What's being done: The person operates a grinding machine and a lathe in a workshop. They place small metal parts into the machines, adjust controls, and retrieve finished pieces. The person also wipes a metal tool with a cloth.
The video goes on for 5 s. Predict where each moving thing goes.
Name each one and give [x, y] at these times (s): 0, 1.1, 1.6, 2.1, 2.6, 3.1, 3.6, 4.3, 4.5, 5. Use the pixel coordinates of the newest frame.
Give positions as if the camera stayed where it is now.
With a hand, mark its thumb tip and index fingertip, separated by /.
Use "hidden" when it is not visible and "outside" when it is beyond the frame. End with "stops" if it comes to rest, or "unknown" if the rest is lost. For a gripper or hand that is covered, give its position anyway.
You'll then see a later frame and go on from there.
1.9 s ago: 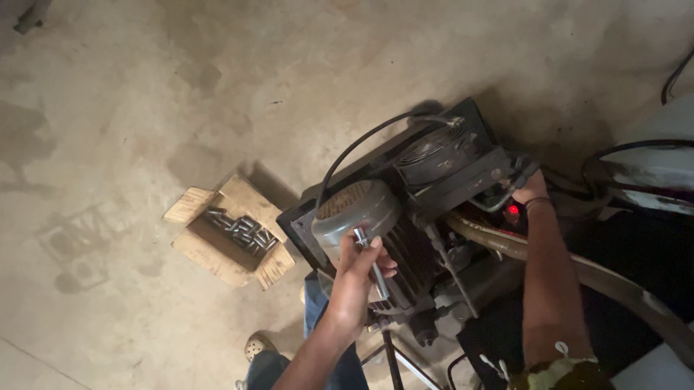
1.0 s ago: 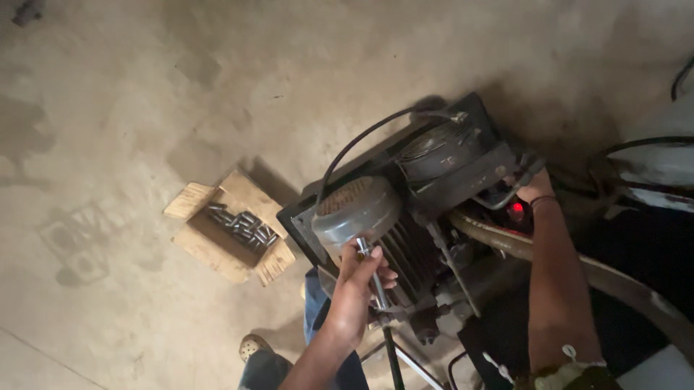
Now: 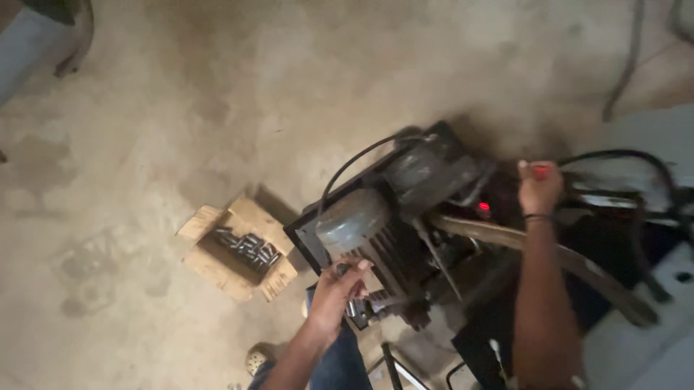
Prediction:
steel rod tool (boring bar): [347, 287] outside outside outside outside outside outside outside outside outside
small red-handled key wrench: [540, 171] outside outside outside outside outside outside outside outside outside
left hand: [363, 265]/[366, 267] outside outside outside outside outside outside outside outside outside
right hand: [520, 161]/[530, 166] outside outside outside outside outside outside outside outside outside

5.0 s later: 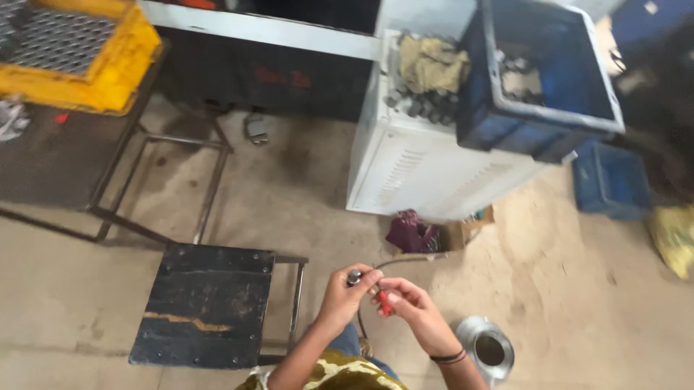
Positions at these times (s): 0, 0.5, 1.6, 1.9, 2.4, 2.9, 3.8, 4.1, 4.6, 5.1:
steel rod tool (boring bar): [355, 278] [306, 177] [292, 10] outside outside outside outside outside outside outside
small red-handled key wrench: [384, 301] [323, 185] [293, 11] outside outside outside hidden hidden hidden hidden
short steel cylinder blank: hidden hidden hidden hidden [397, 93] [373, 44] outside outside outside outside
left hand: [378, 273]/[379, 279] [320, 165]/[329, 171] outside/[308, 9] outside outside/[324, 7] outside outside outside outside outside
right hand: [391, 297]/[379, 287] [333, 184]/[330, 182] [409, 18]/[411, 8] [414, 1]/outside [389, 92]/[403, 91] [383, 40]/[373, 47] outside outside outside outside

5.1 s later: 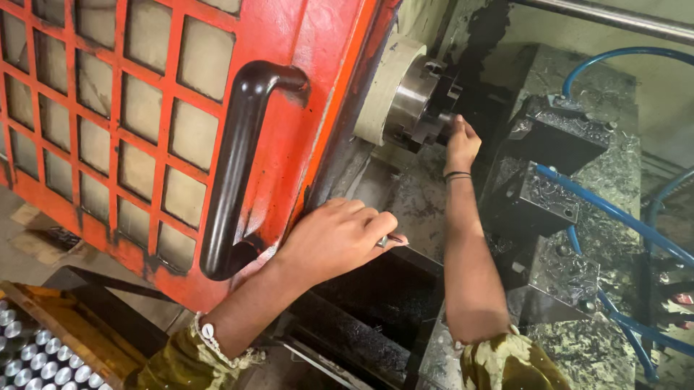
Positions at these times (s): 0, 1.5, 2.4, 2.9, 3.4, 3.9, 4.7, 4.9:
steel rod tool (boring bar): [383, 241] [388, 243] [386, 241] [383, 241] [381, 247] [379, 255] [371, 264] [371, 264]
short steel cylinder blank: [448, 122] [450, 122] [448, 121] [451, 121] [450, 123] [453, 122] [454, 123] [469, 127]
left hand: [403, 245]/[377, 232] [410, 248]/[383, 234] [408, 245]/[378, 233] [403, 247]/[379, 232] [405, 254]/[379, 239] [403, 264]/[376, 247] [393, 275]/[373, 253] [393, 272]/[374, 254]
right hand: [457, 117]/[457, 115] [450, 123]/[458, 120] [450, 120]/[457, 121] [450, 143]/[462, 116] [442, 147]/[464, 118] [447, 148]/[469, 116] [463, 123]/[458, 120] [483, 119]/[467, 122]

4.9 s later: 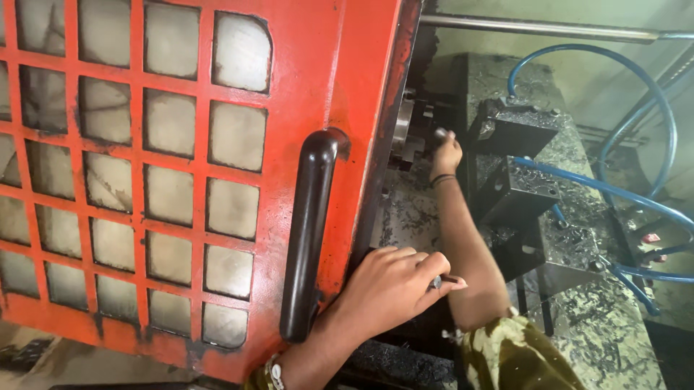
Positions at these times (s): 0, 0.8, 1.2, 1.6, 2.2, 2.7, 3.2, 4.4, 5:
steel rod tool (boring bar): [436, 283] [422, 363] outside outside hidden hidden hidden hidden hidden
short steel cylinder blank: [441, 135] outside outside hidden hidden hidden hidden hidden hidden
left hand: [460, 284]/[434, 273] [452, 370]/[451, 383] outside outside unknown
right hand: [453, 127]/[438, 131] outside outside outside unknown

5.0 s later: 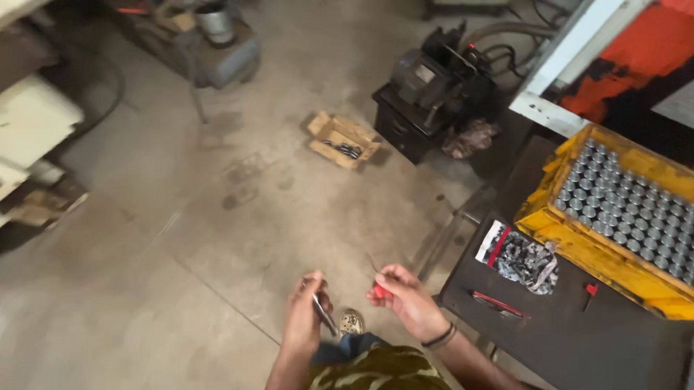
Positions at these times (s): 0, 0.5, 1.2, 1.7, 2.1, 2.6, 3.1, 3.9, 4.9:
steel rod tool (boring bar): [323, 312] [344, 129] [414, 44] [450, 57] [433, 73] [434, 72] [434, 70] [475, 21] [474, 29]
small red-handled key wrench: [380, 288] [383, 116] [492, 49] hidden hidden hidden hidden hidden hidden
left hand: [318, 277]/[322, 279] [346, 102]/[353, 108] [418, 33]/[422, 40] [455, 55]/[459, 59] [438, 74]/[440, 79] [436, 75]/[437, 81] [440, 72]/[439, 79] [475, 18]/[476, 22] [476, 25]/[474, 31]
right hand: [384, 276]/[380, 275] [383, 119]/[383, 114] [491, 48]/[485, 48] [515, 72]/[512, 76] [507, 87]/[499, 87] [504, 87]/[497, 86] [502, 88]/[498, 90] [499, 92]/[494, 95] [504, 86]/[500, 88]

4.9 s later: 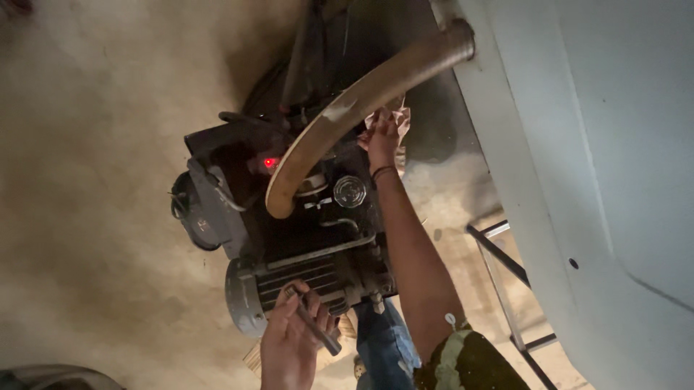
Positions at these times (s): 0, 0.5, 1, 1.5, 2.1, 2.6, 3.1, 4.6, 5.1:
steel rod tool (boring bar): [313, 321] [311, 317] [311, 318] [313, 320] [312, 368] outside outside outside outside
left hand: [294, 294]/[304, 291] [291, 290]/[304, 283] [290, 291]/[303, 285] [293, 296]/[305, 293] [289, 341]/[303, 331] outside outside outside outside
right hand: [382, 111]/[375, 113] [375, 120]/[372, 119] [378, 120]/[374, 118] [383, 117]/[378, 117] [385, 115]/[387, 115] [246, 203]/[237, 190] [249, 132]/[250, 128] [262, 139]/[255, 126] [267, 132]/[252, 119]

